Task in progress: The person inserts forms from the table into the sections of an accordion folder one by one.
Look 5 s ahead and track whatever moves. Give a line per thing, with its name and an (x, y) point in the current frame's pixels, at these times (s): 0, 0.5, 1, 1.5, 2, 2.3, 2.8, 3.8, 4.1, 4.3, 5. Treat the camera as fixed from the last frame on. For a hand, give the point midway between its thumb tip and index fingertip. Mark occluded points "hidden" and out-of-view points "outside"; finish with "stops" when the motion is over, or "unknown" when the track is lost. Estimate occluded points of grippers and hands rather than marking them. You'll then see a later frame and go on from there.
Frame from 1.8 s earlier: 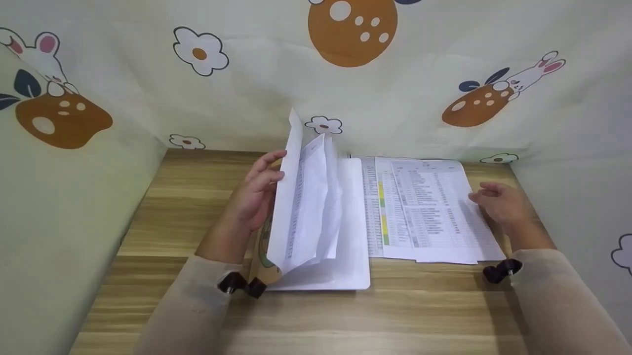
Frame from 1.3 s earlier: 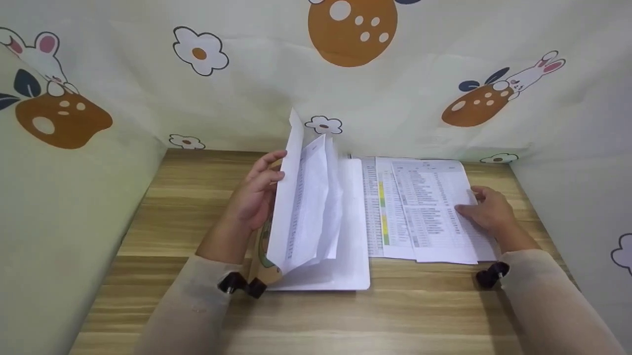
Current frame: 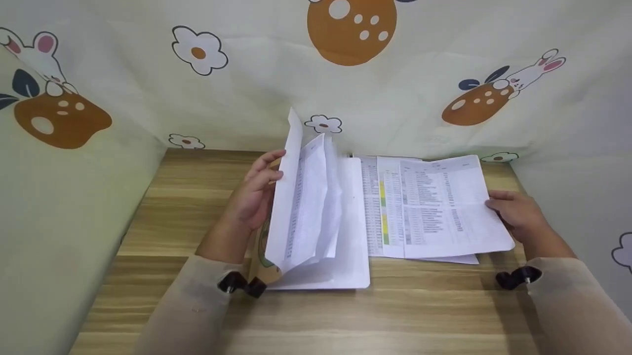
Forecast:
creased white form with gray table: (449, 207) (455, 200) (440, 198) (422, 194) (405, 191) (394, 193) (378, 200) (357, 203) (352, 204) (351, 205) (346, 206)
right hand: (482, 201) (487, 198) (478, 193) (461, 187) (444, 184) (434, 186) (416, 190) (389, 192) (376, 195) (369, 194) (351, 196)

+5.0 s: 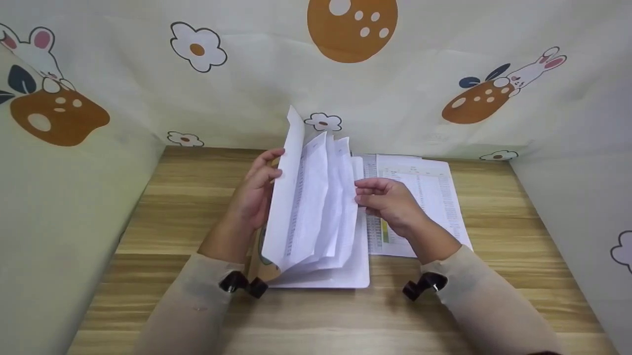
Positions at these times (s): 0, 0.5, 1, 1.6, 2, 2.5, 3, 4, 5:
white form with yellow-green stripe: (424, 205) (424, 205) (424, 205) (424, 205) (424, 205) (424, 205) (421, 206) (422, 205) (439, 202)
right hand: (351, 194) (344, 197) (350, 198) (402, 193) (433, 192) (445, 190) (440, 194) (455, 194) (475, 190)

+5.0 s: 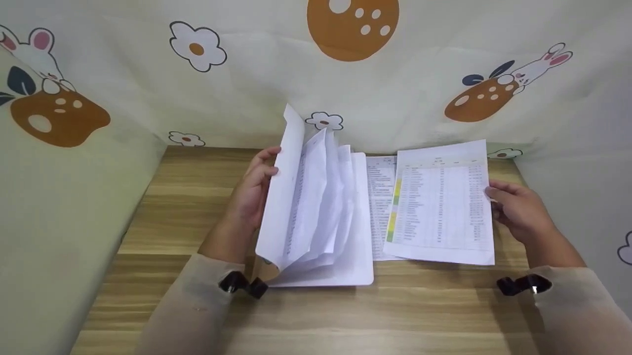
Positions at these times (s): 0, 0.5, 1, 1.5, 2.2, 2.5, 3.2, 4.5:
white form with yellow-green stripe: (441, 203) (441, 196) (428, 195) (410, 201) (388, 206) (380, 202) (372, 204) (358, 208)
right hand: (479, 189) (484, 186) (468, 185) (450, 188) (424, 186) (419, 181) (411, 185) (363, 194)

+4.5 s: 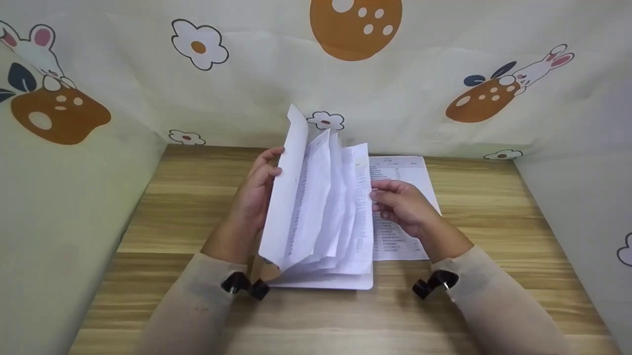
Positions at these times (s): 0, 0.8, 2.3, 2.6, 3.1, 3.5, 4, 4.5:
right hand: (364, 194) (354, 199) (423, 200) (424, 205) (430, 208) (432, 210) (431, 213) (440, 220)

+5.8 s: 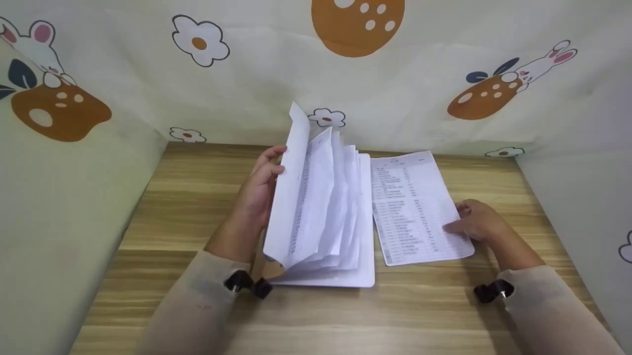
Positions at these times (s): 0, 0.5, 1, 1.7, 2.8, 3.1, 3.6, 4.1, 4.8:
white form with gray table: (414, 208) (417, 209) (430, 197) (430, 192) (419, 194) (419, 195) (425, 190) (410, 198) (388, 201)
right hand: (446, 222) (452, 213) (470, 213) (474, 215) (464, 224) (465, 224) (469, 219) (454, 224) (426, 215)

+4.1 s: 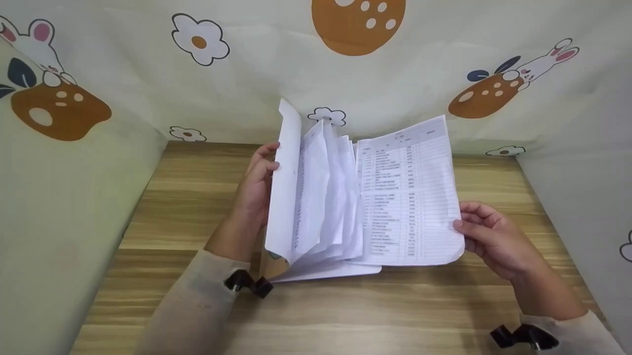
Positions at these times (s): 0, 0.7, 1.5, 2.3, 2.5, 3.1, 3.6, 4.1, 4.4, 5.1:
white form with gray table: (406, 196) (385, 199) (373, 202) (368, 205) (367, 206) (364, 207) (362, 209) (362, 209) hidden hidden
left hand: (274, 158) (275, 158) (276, 158) (276, 158) (276, 158) (277, 158) (278, 159) (282, 160) (294, 165) (327, 178)
right hand: (449, 222) (422, 214) (385, 211) (373, 205) (369, 206) (364, 207) (366, 202) (393, 184) (404, 181) (410, 184)

